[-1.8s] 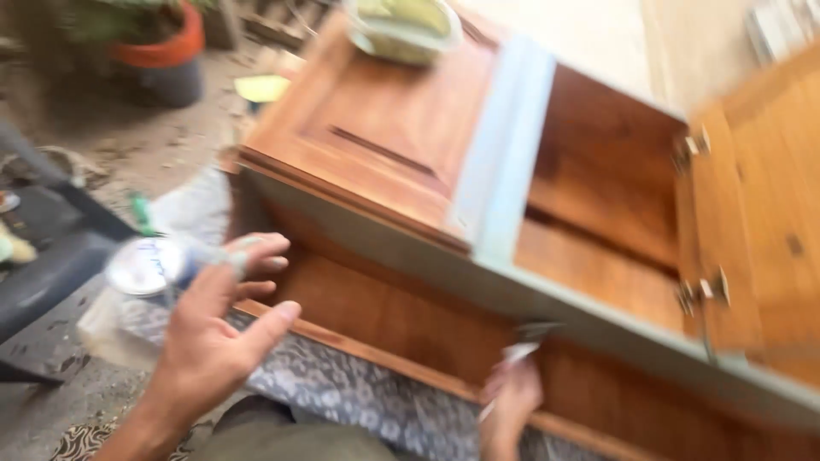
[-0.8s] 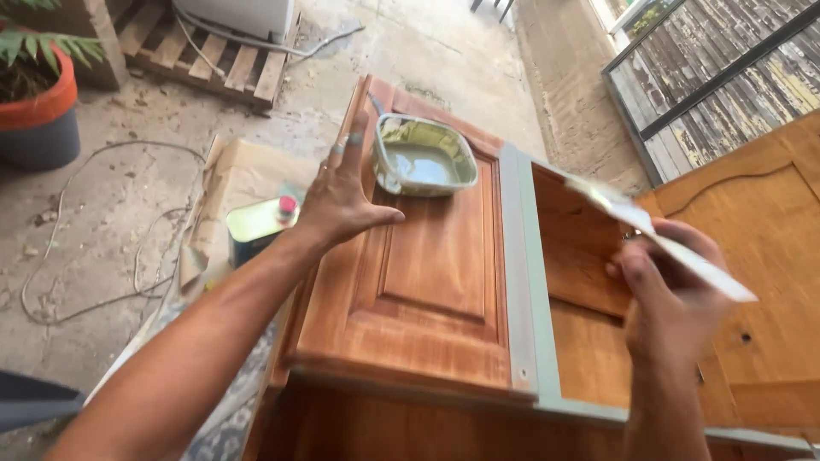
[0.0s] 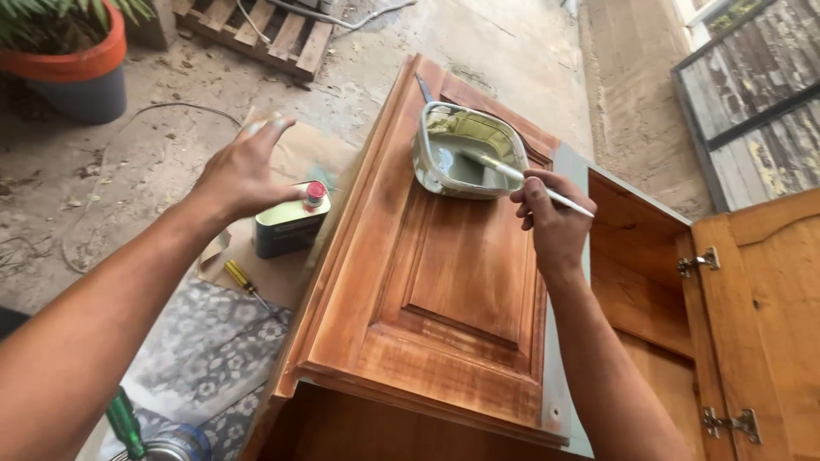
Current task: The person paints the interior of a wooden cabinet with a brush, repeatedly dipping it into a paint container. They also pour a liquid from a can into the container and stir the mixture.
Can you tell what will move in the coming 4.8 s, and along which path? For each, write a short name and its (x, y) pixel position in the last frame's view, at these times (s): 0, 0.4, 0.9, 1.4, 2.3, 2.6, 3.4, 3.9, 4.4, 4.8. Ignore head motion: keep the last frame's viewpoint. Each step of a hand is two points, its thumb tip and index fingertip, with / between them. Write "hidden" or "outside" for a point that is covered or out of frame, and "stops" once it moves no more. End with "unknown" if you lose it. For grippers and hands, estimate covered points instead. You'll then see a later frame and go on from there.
blue rectangular solvent can: (290, 224) (290, 224) (302, 210) (300, 215) (271, 205) (248, 231) (241, 223) (251, 229) (270, 234) (262, 234)
small red cap: (315, 191) (315, 191) (319, 188) (320, 191) (304, 174) (286, 156) (285, 144) (314, 153) (343, 154) (416, 114)
left hand: (307, 202)/(295, 120) (297, 258)/(289, 175) (295, 240)/(288, 176) (304, 235)/(288, 186) (297, 224)/(266, 175) (294, 231)/(250, 156) (284, 233)/(243, 121) (310, 238)/(263, 135) (326, 246)/(287, 132) (321, 251)/(288, 130)
right hand: (531, 179)/(527, 173) (508, 199)/(524, 179) (517, 214)/(557, 179) (533, 265)/(554, 233) (326, 233)/(348, 188) (258, 160)/(301, 163) (286, 147)/(258, 142) (310, 154)/(285, 138) (325, 166)/(326, 148) (422, 116)/(391, 101)

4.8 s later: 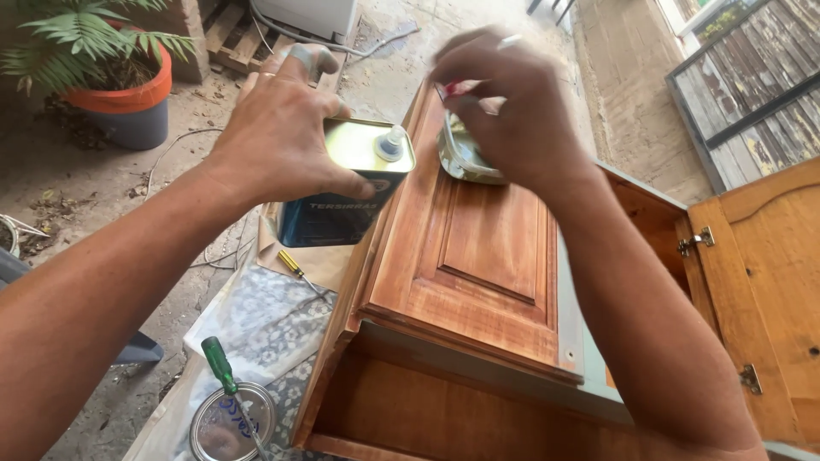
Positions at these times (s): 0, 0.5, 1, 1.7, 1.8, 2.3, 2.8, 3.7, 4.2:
blue rectangular solvent can: (342, 186) (349, 183) (418, 145) (597, 139) (635, 171) (818, 297) (695, 167) (585, 168) (587, 162)
small red cap: (454, 90) (504, 245) (514, 252) stops
left hand: (378, 204)/(349, 119) (379, 196)/(350, 102) (468, 135)/(421, 46) (684, 103)/(673, 30) (703, 132)/(733, 55) outside (659, 108)/(647, 23) (443, 94)/(450, 49) (416, 79)/(432, 15)
right hand: (452, 97)/(433, 86) (497, 251)/(491, 240) (458, 193)/(459, 138) (709, 145)/(617, 89) (754, 147)/(660, 85) outside/(801, 107) (706, 176)/(726, 130) (576, 168)/(604, 130) (573, 163)/(597, 123)

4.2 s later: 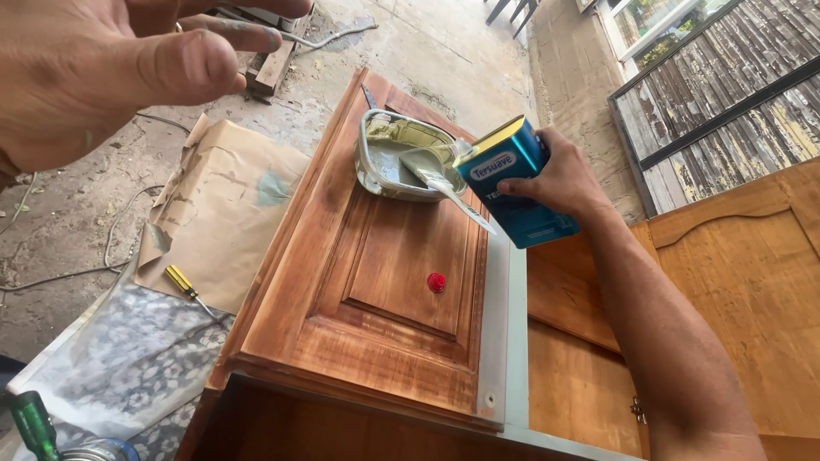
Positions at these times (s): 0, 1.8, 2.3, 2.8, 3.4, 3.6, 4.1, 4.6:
blue rectangular solvent can: (518, 183) (157, 150) (197, 202) (224, 224) (207, 229) (229, 226) (216, 221) (212, 217)
small red cap: (436, 282) (436, 282) (436, 282) (436, 282) (440, 279) (480, 284) (260, 178) (255, 178)
left hand: (225, 63)/outside (140, 188)/(169, 128) (175, 226)/(189, 177) (199, 229)/(213, 187) (204, 229)/(189, 175) (237, 224)/(214, 186) (237, 227)/(186, 174) (228, 223)/(178, 174)
right hand: (502, 184)/(529, 141) (131, 149)/(232, 91) (181, 214)/(243, 190) (220, 243)/(277, 224) (406, 274)/(422, 257) (455, 296)/(461, 274) (230, 188)/(224, 170) (232, 188)/(223, 174)

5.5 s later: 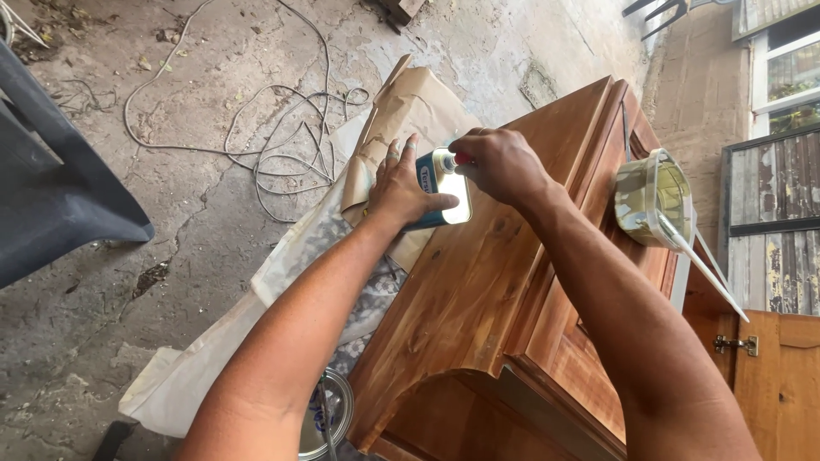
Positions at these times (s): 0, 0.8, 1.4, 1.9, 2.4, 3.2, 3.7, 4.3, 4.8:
white-handled paintbrush: (692, 255) (692, 255) (692, 255) (692, 255) (692, 255) (696, 265) (720, 248) (745, 243) (776, 252)
blue rectangular solvent can: (438, 188) (436, 189) (435, 191) (440, 191) (461, 196) (718, 289) stops
small red cap: (463, 158) (461, 159) (460, 157) (457, 155) (472, 162) (503, 179) (503, 179) (503, 179) hidden
clear plastic paint tub: (655, 201) (655, 201) (655, 201) (655, 201) (655, 201) (655, 209) (674, 204) (678, 192) (724, 188)
left hand: (460, 202)/(412, 137) (456, 203)/(412, 137) (457, 202)/(409, 136) (458, 204)/(409, 135) (450, 203)/(418, 150) (633, 267)/(669, 155) (672, 242)/(718, 127) (675, 222)/(732, 99) (727, 227)/(793, 87)
right hand: (450, 174)/(455, 162) (449, 181)/(459, 146) (449, 177)/(480, 176) (448, 163)/(469, 166) (429, 172)/(462, 112) (699, 275)/(705, 271) (727, 243)/(717, 242) (766, 232)/(746, 236) (810, 246)/(783, 228)

